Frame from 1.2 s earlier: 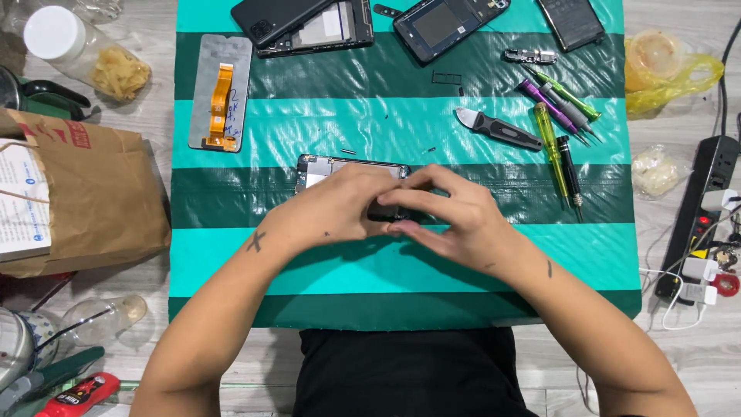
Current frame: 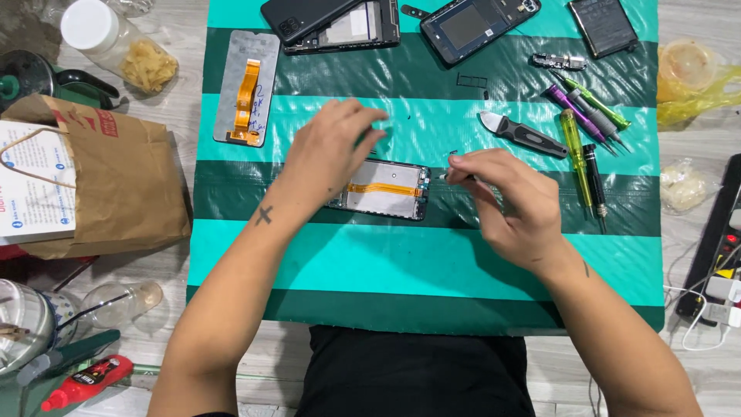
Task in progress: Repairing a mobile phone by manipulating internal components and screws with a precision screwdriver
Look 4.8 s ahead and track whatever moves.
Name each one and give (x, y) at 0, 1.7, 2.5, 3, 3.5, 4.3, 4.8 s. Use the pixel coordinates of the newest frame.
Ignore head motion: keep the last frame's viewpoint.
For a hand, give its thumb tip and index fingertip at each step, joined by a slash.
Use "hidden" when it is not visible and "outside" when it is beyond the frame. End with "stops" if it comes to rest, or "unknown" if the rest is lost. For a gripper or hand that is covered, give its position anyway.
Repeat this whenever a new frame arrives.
black precision screwdriver with blue cap: (472, 177) hidden (462, 165) (519, 209) (508, 204) (476, 205) (470, 202)
left hand: (376, 131)/(382, 124) (326, 93)/(336, 77) (361, 111)/(367, 105) (426, 175)/(441, 171) (424, 175)/(439, 174) (419, 164)/(431, 162) (419, 162)/(431, 162)
right hand: (465, 174)/(450, 163) outside (454, 167)/(452, 151) (496, 211)/(507, 198) (488, 204)/(480, 191) (457, 199)/(450, 184) (449, 197)/(446, 179)

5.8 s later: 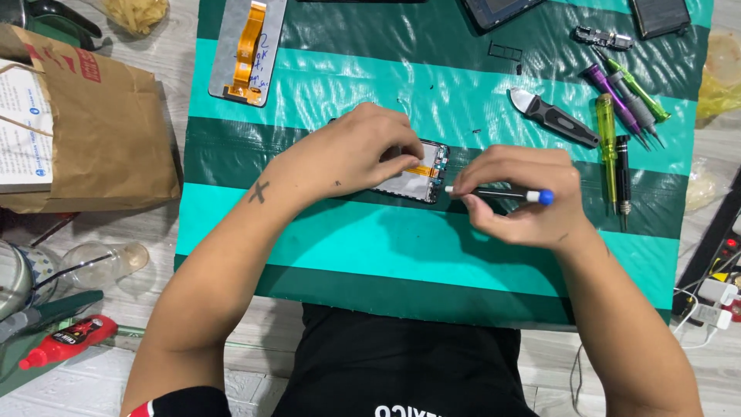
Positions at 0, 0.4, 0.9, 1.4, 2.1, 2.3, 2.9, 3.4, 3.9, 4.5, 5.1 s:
black precision screwdriver with blue cap: (500, 193) (471, 190) (462, 196) (442, 179) hidden hidden hidden hidden hidden (444, 190) (452, 191)
left hand: (412, 160)/(414, 160) (407, 157)/(405, 163) (406, 160)/(401, 165) (465, 210)/(459, 175) (470, 203)/(490, 190) (441, 195)/(486, 199) (468, 205)/(490, 203) (469, 206)/(499, 197) (469, 193)/(487, 209) (434, 167)/(479, 150) (392, 105)/(405, 115)
right hand: (454, 193)/(459, 196) (439, 197)/(444, 201) (435, 201)/(434, 203) (428, 197)/(448, 195) (436, 200)/(457, 188) (457, 201)/(444, 198) (456, 207)/(460, 201) (455, 200)/(457, 188) (445, 197)/(462, 193) (434, 205)/(440, 193) (433, 215)/(441, 197)

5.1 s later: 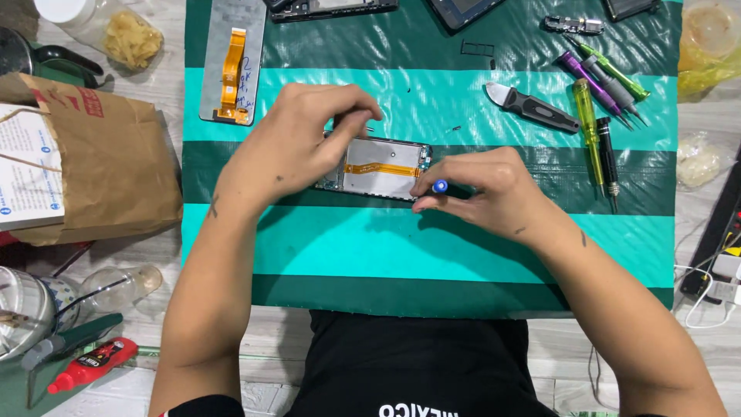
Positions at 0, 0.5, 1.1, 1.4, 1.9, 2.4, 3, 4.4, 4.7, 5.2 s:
open phone chassis with orange flex cable: (374, 168) (374, 167) (387, 183) (410, 202) (408, 219) (382, 203) (394, 192) stops
black precision screwdriver with blue cap: (431, 190) (427, 192) (451, 173) (463, 199) (462, 216) (480, 123) (464, 134) hidden hidden hidden
left hand: (362, 114)/(377, 122) (334, 195)/(334, 125) (370, 166)/(381, 136) (401, 164)/(414, 129) (406, 184)/(422, 149) (378, 165)/(386, 138) (346, 81)/(350, 78) (380, 89)/(380, 92) (386, 85)/(377, 75) (402, 95)/(384, 86)
right hand: (414, 215)/(421, 196) (408, 204)/(413, 195) (427, 189)/(420, 171) (444, 218)/(440, 207) (439, 236)/(439, 222) (464, 127)/(461, 133) (473, 141)/(447, 126) unknown

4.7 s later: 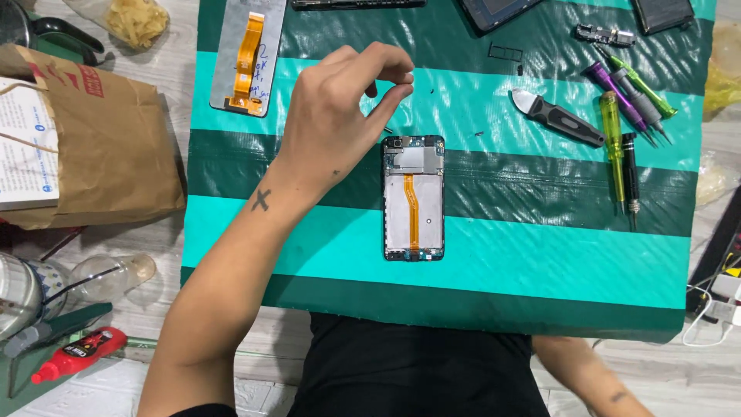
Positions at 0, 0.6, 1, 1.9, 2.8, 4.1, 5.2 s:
open phone chassis with orange flex cable: (413, 198) (413, 198) (413, 198) (413, 198) (413, 198) (399, 214) (409, 222)
black precision screwdriver with blue cap: hidden hidden (618, 167) (549, 173) (524, 158) (449, 163) (497, 178)
left hand: (409, 86)/(403, 75) (427, 98)/(411, 87) (441, 138)/(431, 118) (459, 173)/(453, 140) (457, 164)/(455, 130) (415, 197)/(402, 152) (434, 210)/(434, 167)
right hand: (543, 362)/(550, 367) (525, 414)/(520, 359) (599, 177)/(569, 166) (550, 180)/(521, 168) (519, 155)/(498, 154) (444, 168)/(440, 153) (448, 173)/(453, 179)

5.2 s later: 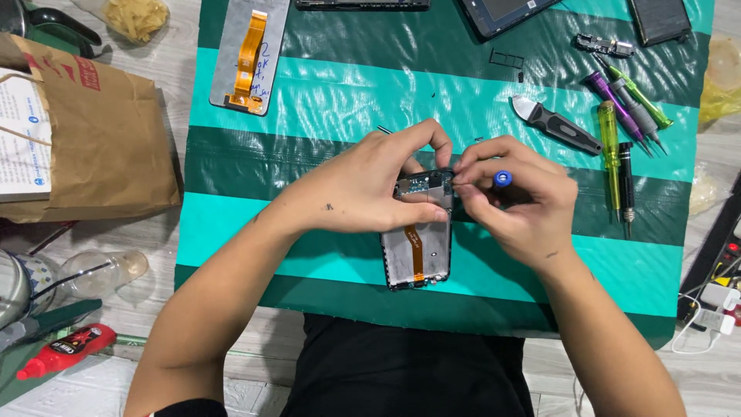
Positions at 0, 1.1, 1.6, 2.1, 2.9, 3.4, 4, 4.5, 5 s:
black precision screwdriver with blue cap: (505, 185) (495, 160) (481, 158) (497, 140) (477, 151) (466, 156) (483, 152) (472, 154) (461, 155)
left hand: (441, 215)/(443, 173) (446, 211)/(441, 166) (435, 201)/(434, 162) (436, 202)/(436, 162) (439, 194)/(439, 164) (444, 186)/(450, 143) (456, 172)/(455, 139) (435, 170)/(449, 139) (450, 170)/(459, 120)
right hand: (456, 179)/(461, 184) (453, 177)/(461, 175) (456, 173)/(454, 166) (479, 155)/(467, 147) (455, 156)/(468, 154) (439, 165)/(463, 153) (466, 153)/(481, 109) (444, 161)/(449, 135) (469, 150)/(450, 126)

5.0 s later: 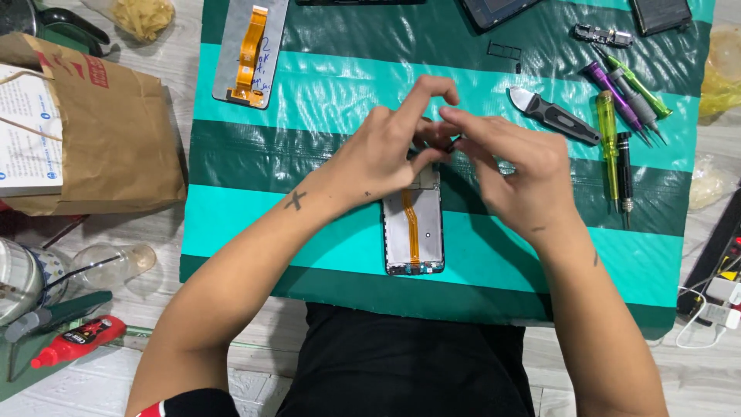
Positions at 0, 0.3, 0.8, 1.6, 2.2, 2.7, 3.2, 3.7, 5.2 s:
open phone chassis with orange flex cable: (412, 211) (410, 210) (392, 123) (392, 124) (391, 129) (391, 152) stops
black precision screwdriver with blue cap: (456, 142) hidden hidden (464, 136) (474, 139) (498, 133) (496, 138) (506, 124) (526, 160)
left hand: (447, 158)/(454, 107) (462, 164)/(465, 84) (451, 160)/(468, 107) (419, 156)/(421, 132) (440, 158)/(438, 146) (444, 157)/(445, 146) (409, 97)/(412, 83) (372, 84)/(364, 79) (451, 130)/(462, 135)
right hand: (464, 138)/(445, 113) (460, 136)/(451, 134) (445, 143)/(453, 126) (444, 142)/(450, 118) (480, 140)/(470, 119) (509, 127)/(504, 111) (498, 136)/(490, 117) (505, 120)/(514, 104) (521, 161)/(545, 159)

